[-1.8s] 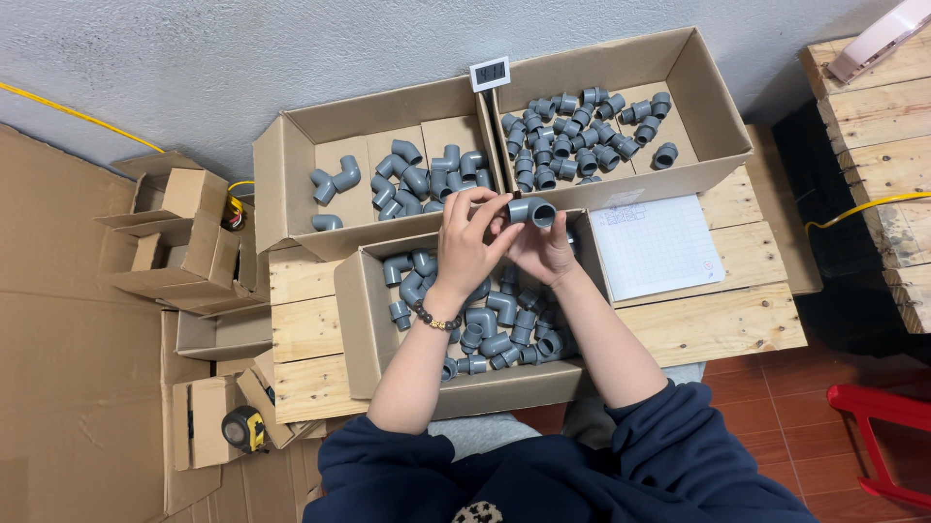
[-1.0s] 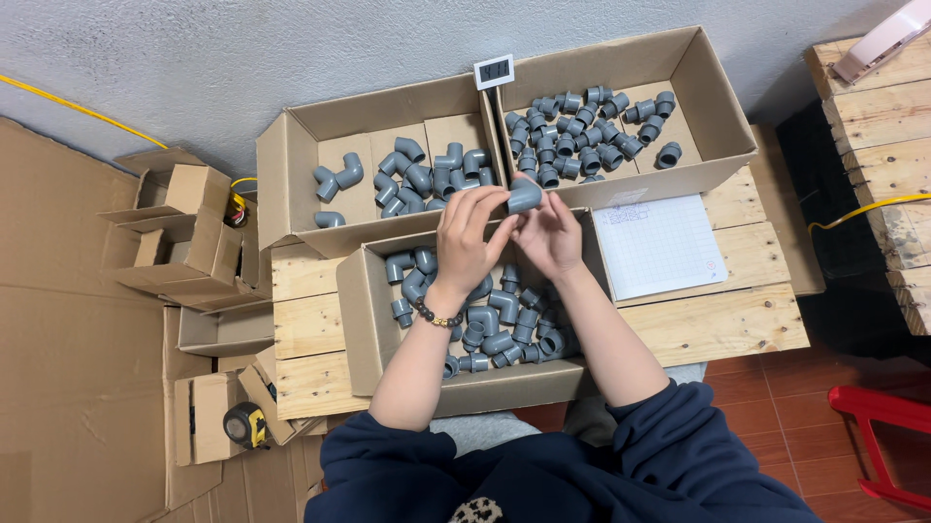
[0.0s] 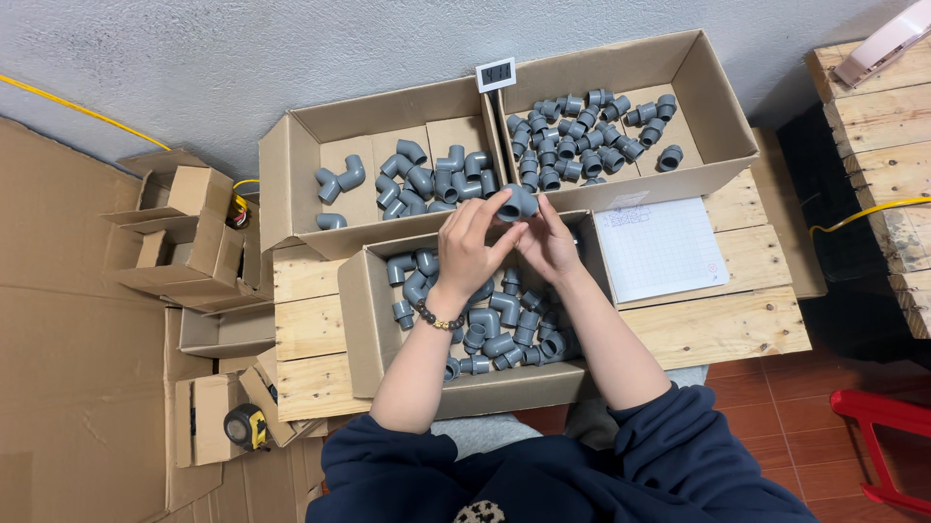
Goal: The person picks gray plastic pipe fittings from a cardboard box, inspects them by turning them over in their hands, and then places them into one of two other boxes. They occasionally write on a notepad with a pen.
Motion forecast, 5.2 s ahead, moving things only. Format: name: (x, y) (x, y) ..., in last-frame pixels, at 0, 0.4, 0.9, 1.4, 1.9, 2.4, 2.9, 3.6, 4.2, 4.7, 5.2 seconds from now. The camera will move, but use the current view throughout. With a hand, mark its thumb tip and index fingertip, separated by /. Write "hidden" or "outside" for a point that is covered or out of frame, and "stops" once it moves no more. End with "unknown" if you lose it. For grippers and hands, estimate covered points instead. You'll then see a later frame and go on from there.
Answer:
left hand: (524, 223)/(511, 193) (519, 221)/(508, 195) (516, 220)/(504, 194) (516, 218)/(505, 192) (523, 228)/(515, 202) (513, 216)/(503, 190) (525, 226)/(513, 200) (522, 227)/(512, 201) (525, 230)/(521, 205) (510, 217)/(500, 190) (510, 218)/(492, 212)
right hand: (541, 193)/(514, 196) (552, 193)/(526, 203) (546, 198)/(525, 206) (554, 198)/(535, 201) (538, 198)/(523, 201) (545, 206)/(536, 211) (536, 204)/(520, 189) (552, 200)/(514, 201) (540, 209)/(509, 197) (537, 207)/(534, 177) (540, 206)/(532, 192)

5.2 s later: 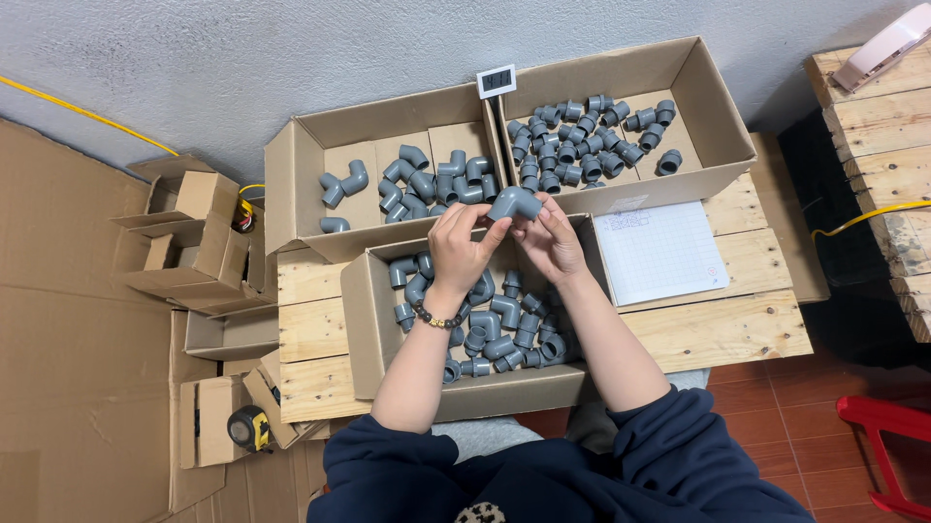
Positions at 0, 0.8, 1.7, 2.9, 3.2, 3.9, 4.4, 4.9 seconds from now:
left hand: (510, 220)/(493, 214) (508, 222)/(502, 195) (506, 221)/(502, 194) (510, 222)/(504, 193) (511, 222)/(504, 195) (510, 219)/(506, 194) stops
right hand: (540, 208)/(533, 194) (547, 207)/(534, 193) (546, 208)/(526, 188) (547, 210)/(529, 198) (547, 199)/(517, 193) (549, 204)/(525, 190) (529, 216)/(506, 202) (548, 208)/(514, 186)

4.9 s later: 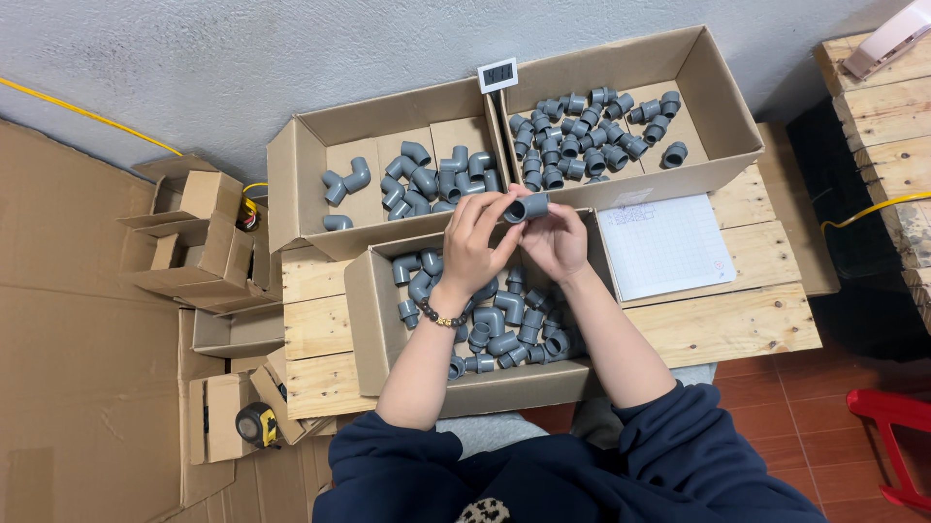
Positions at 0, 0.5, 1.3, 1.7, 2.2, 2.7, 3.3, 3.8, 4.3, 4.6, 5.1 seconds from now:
gray plastic elbow pipe fitting: (527, 208) (524, 214) (538, 176) (612, 139) (470, 187) stops
blue pen: hidden hidden hidden hidden hidden hidden hidden hidden hidden (629, 279) (732, 241)
left hand: (519, 222)/(514, 194) (524, 224)/(507, 204) (482, 210)/(477, 201) (481, 211)/(478, 205) stops
right hand: (551, 205)/(517, 183) (552, 194)/(511, 199) (550, 183)/(547, 165) (611, 142)/(620, 128) (479, 197)/(479, 172) (520, 176)/(521, 160) (601, 258)/(606, 246) (615, 281)/(615, 274) (611, 282)/(621, 282) (627, 281)/(636, 278) (691, 244)/(703, 223)

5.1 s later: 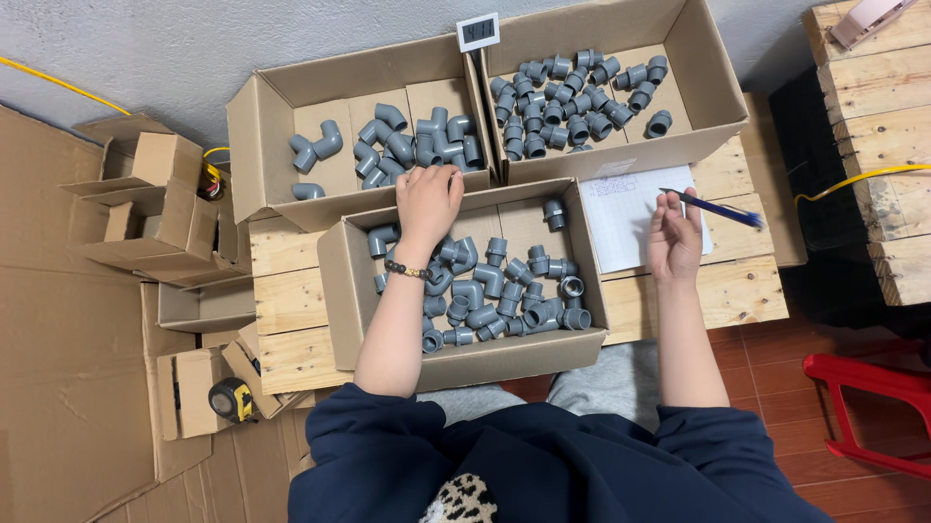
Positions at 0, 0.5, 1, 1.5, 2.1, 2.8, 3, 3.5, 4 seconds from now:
blue pen: (713, 208) (683, 203) (679, 199) (680, 199) (681, 199) (680, 200) (682, 201) (682, 200) (672, 197)
right hand: (673, 211)/(685, 189) (659, 186)/(650, 181) (647, 172)/(648, 181) (652, 176)/(652, 184) (653, 173)/(652, 181) (652, 173)/(652, 181) (654, 172)/(654, 180) (654, 173)/(656, 182) (637, 174)/(643, 182)

